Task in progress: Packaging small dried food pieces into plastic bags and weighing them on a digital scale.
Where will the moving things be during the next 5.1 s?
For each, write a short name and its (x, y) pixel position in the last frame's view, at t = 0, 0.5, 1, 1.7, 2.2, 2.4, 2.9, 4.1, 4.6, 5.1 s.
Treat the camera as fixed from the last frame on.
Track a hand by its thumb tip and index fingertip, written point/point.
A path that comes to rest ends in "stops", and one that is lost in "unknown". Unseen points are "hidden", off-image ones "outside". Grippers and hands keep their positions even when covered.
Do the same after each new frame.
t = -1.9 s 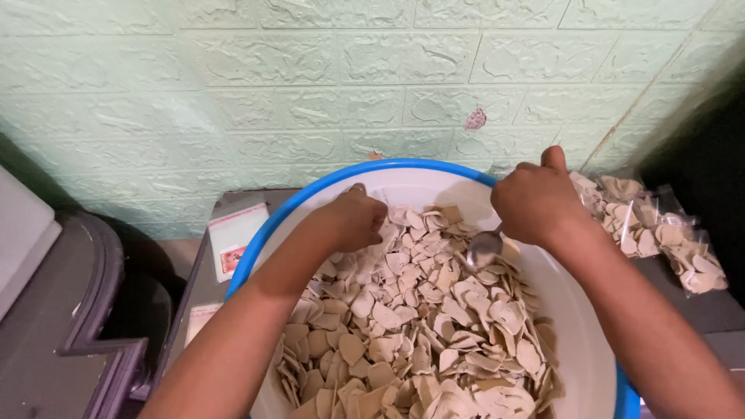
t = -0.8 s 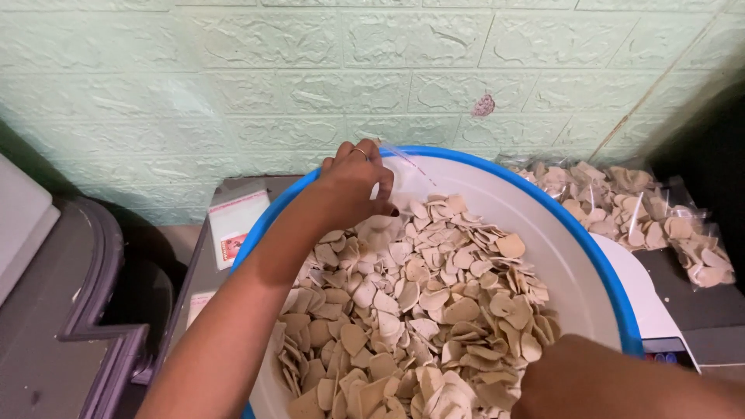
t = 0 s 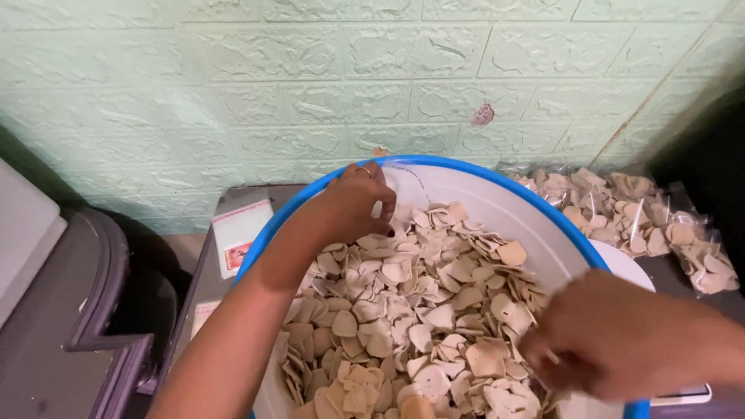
metal spoon: hidden hidden (509, 351) (454, 308) (441, 253) (437, 256) (448, 267) (418, 259) (446, 237) (465, 189)
small clear plastic bag: (390, 219) (398, 213) (396, 217) (396, 216) (388, 219) (387, 217) (396, 210) (390, 210) (379, 220) (381, 240)
left hand: (390, 235)/(382, 224) (396, 215)/(389, 210) (396, 215)/(391, 209) (397, 214)/(388, 209) (387, 219)/(372, 212) (393, 226)/(380, 218) (391, 214)/(389, 205) (391, 194)/(389, 189) (372, 201)/(373, 203) (375, 224)/(384, 234)
right hand: (544, 373)/(566, 390) (534, 320)/(542, 324) (528, 349)/(539, 353) (484, 293)/(495, 288) (461, 222)/(471, 221) (460, 231)/(469, 227) (469, 241)/(482, 235) (443, 240)/(457, 237) (468, 205)/(484, 209) (495, 161)/(523, 180)

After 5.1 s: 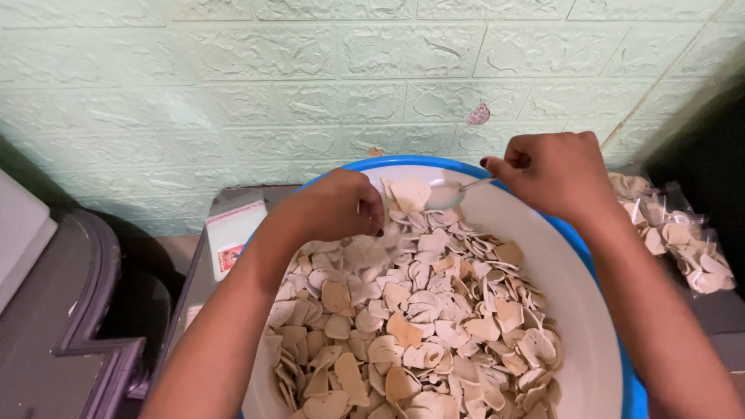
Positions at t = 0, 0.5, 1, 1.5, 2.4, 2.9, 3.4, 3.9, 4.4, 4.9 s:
metal spoon: (460, 190) (431, 202) (435, 176) (463, 206) (432, 236) (456, 239) (440, 241) (448, 221) (444, 175) (453, 191)
small clear plastic bag: (375, 242) (372, 248) (375, 241) (374, 233) (372, 224) (372, 225) (373, 226) (374, 225) (385, 229) (373, 220)
left hand: (368, 225)/(377, 235) (377, 231)/(379, 228) (377, 229)/(376, 226) (367, 218)/(367, 213) (365, 198)/(360, 203) (368, 199)/(362, 204) (370, 199)/(362, 205) (371, 199)/(366, 206) (393, 209)/(389, 208) (373, 192)/(370, 197)
right hand: (490, 161)/(519, 180) (456, 188)/(476, 180) (463, 170)/(487, 166) (495, 198)/(504, 195) (458, 224)/(473, 225) (470, 229)/(482, 224) (452, 239)/(462, 234) (470, 191)/(481, 203) (466, 172)/(484, 170) (488, 184)/(503, 181)

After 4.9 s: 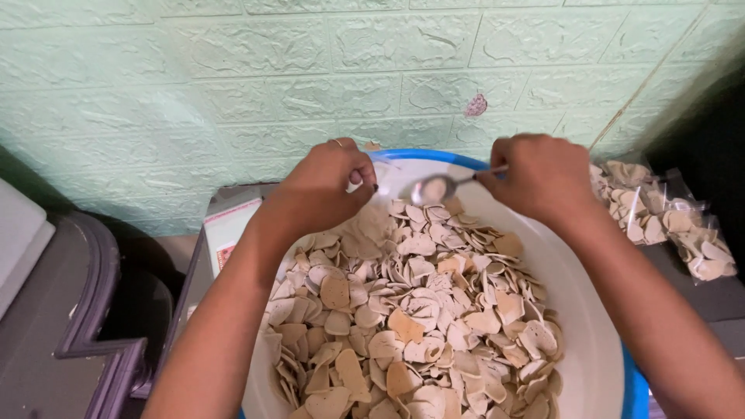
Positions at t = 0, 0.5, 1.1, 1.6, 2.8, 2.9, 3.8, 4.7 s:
metal spoon: (452, 184) (412, 210) (403, 197) (409, 219) (444, 222) (444, 223) (424, 239) (433, 240)
small clear plastic bag: (370, 215) (369, 204) (368, 203) (365, 204) (367, 195) (368, 193) (375, 193) (370, 180)
left hand: (369, 187)/(366, 192) (366, 172)/(362, 177) (364, 169)/(361, 173) (365, 170)/(361, 175) (361, 167)/(356, 169) (363, 166)/(358, 168) (370, 185)/(369, 181) (366, 168)/(367, 163)
right hand: (487, 176)/(502, 172) (441, 202)/(456, 194) (432, 199)/(442, 195) (434, 222)/(443, 218) (456, 190)/(479, 200) (457, 192)/(478, 203) (442, 224)/(455, 220) (451, 223)/(467, 221)

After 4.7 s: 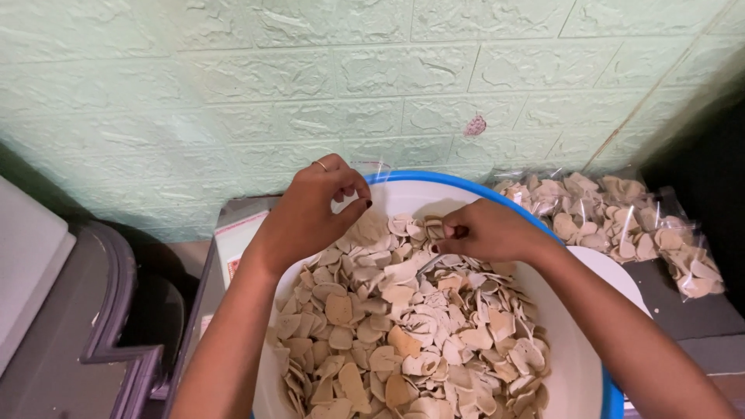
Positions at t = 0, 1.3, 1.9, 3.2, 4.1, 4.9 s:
metal spoon: (426, 264) (418, 205) (439, 202) (420, 255) (416, 261) (409, 266)
small clear plastic bag: (367, 215) (382, 247) (367, 243) (368, 229) stops
left hand: (364, 205)/(364, 201) (387, 233)/(389, 235) (365, 223)/(368, 226) (365, 215)/(368, 217) stops
right hand: (443, 249)/(458, 247) (443, 195)/(465, 197) (467, 199)/(494, 202) (446, 243)/(463, 239) (437, 252)/(457, 248) (431, 253)/(448, 253)

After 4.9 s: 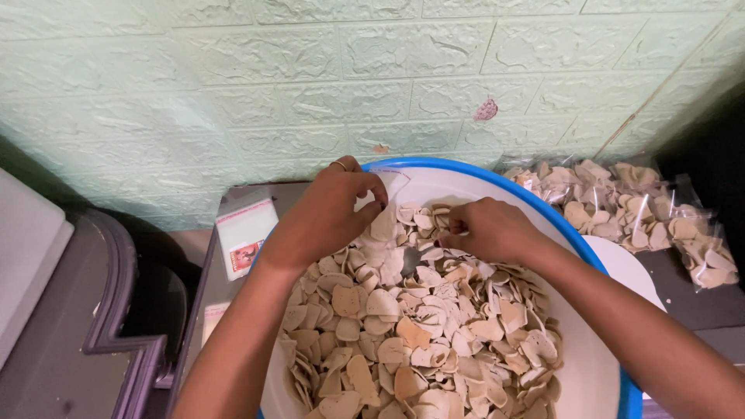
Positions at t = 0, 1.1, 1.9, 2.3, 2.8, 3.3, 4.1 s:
metal spoon: (419, 255) (444, 243) (453, 179) (439, 172) (454, 192) (414, 251) (420, 250)
small clear plastic bag: (381, 219) (379, 205) (400, 235) (404, 233) (380, 209) stops
left hand: (377, 204)/(380, 205) (370, 197)/(376, 196) (399, 224)/(402, 224) (410, 228)/(410, 225) (372, 197)/(376, 198) stops
right hand: (442, 242)/(460, 242) (461, 212)/(487, 219) (496, 149)/(520, 185) (476, 155)/(509, 175) (481, 184)/(508, 189) (437, 241)/(458, 230) (435, 238)/(459, 237)

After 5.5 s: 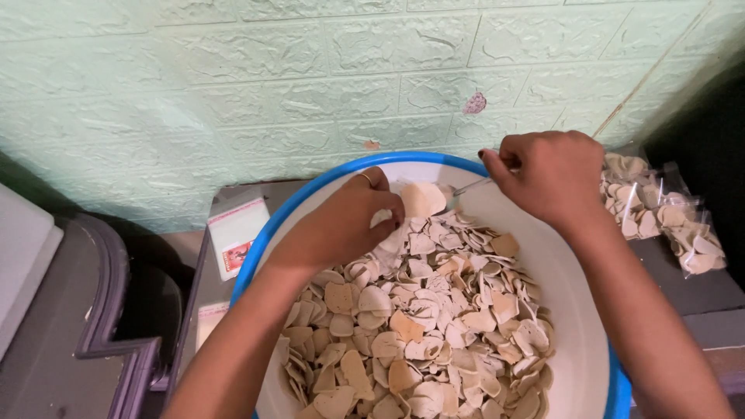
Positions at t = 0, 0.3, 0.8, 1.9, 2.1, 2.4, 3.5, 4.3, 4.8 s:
metal spoon: (459, 192) (440, 199) (441, 135) (439, 201) (466, 161) (466, 155) (514, 106) (462, 175) (434, 224)
small clear plastic bag: (390, 237) (400, 245) (398, 208) (410, 184) (401, 174) (413, 178) (409, 175) (398, 168) (399, 173)
left hand: (394, 226)/(397, 226) (407, 232)/(413, 234) (399, 196)/(402, 190) (407, 209)/(423, 196) (418, 210)/(409, 182) (430, 217)/(421, 198) (429, 215)/(428, 182) (418, 201)/(404, 169) (420, 209)/(401, 167)
right hand: (492, 156)/(516, 172) (457, 175)/(481, 184) (463, 159)/(478, 154) (454, 178)/(457, 151) (478, 147)/(485, 124) (481, 141)/(493, 122) (516, 126)/(499, 132) (496, 162)/(497, 165) (469, 203)/(474, 208)

